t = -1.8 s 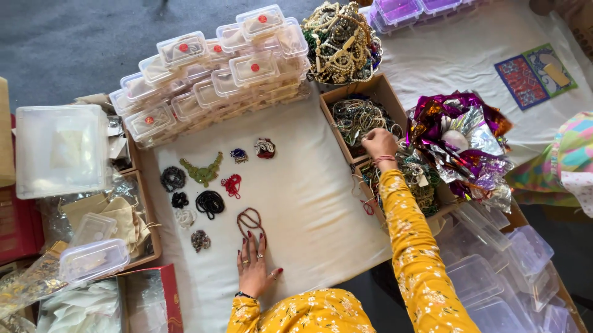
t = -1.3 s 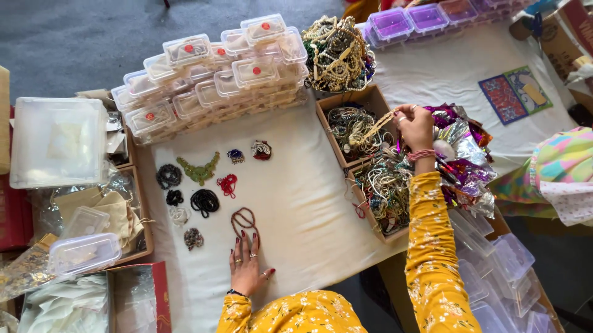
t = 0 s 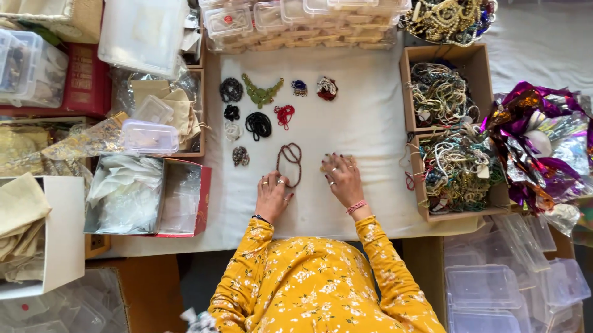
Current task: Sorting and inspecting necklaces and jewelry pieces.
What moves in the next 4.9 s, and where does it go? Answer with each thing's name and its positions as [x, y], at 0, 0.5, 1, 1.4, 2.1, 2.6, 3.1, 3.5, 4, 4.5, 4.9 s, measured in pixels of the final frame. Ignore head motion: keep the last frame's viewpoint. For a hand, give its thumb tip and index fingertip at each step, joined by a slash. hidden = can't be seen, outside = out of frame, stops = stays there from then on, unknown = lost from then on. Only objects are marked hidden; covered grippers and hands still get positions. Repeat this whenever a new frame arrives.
dark reddish-brown bead necklace: [289, 164] [292, 170] [293, 179] [301, 170] [306, 169] [309, 170] [306, 173] [302, 177] [311, 177] [310, 175] [310, 171]
gold bead necklace: [334, 166] [367, 163] stops
left hand: [291, 195]/[287, 182] [296, 201]/[295, 198] [263, 172]/[261, 172] [270, 180]/[265, 174] [291, 182]/[284, 177] [294, 182]/[285, 177] [295, 185]/[287, 180] [295, 188]/[288, 181] [298, 189]/[290, 181] stops
right hand: [328, 175]/[324, 163] [318, 187]/[319, 164] [323, 183]/[318, 185] [334, 172]/[330, 159] [326, 168]/[329, 169] [322, 183]/[320, 181] [312, 173]/[321, 171] [324, 183]/[311, 169] [320, 177]/[322, 172] [318, 187]/[318, 181] [314, 173]/[322, 170]

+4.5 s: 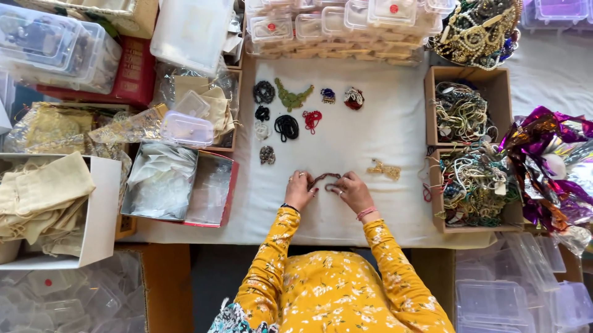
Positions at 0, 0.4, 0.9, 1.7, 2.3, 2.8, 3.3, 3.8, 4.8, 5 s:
dark reddish-brown bead necklace: [326, 179] [327, 175] [327, 176] [326, 177] [326, 180] [325, 181] [326, 180] [331, 185] [278, 151] [278, 151]
left hand: [316, 188]/[310, 180] [316, 192]/[311, 181] [317, 192]/[312, 178] [322, 188]/[315, 176] [322, 185]/[319, 174] [321, 186]/[322, 174] [319, 183]/[316, 171] [338, 194]/[328, 169] [313, 175]/[297, 149] [312, 175]/[297, 150]
right hand: [334, 189]/[335, 183] [331, 176]/[340, 173] [339, 185]/[341, 167] [328, 183]/[337, 175] [337, 185]/[337, 178] [327, 187]/[327, 177] [326, 185]/[331, 179] [332, 189]/[332, 179] [364, 184]/[370, 174] [377, 178]/[394, 161]

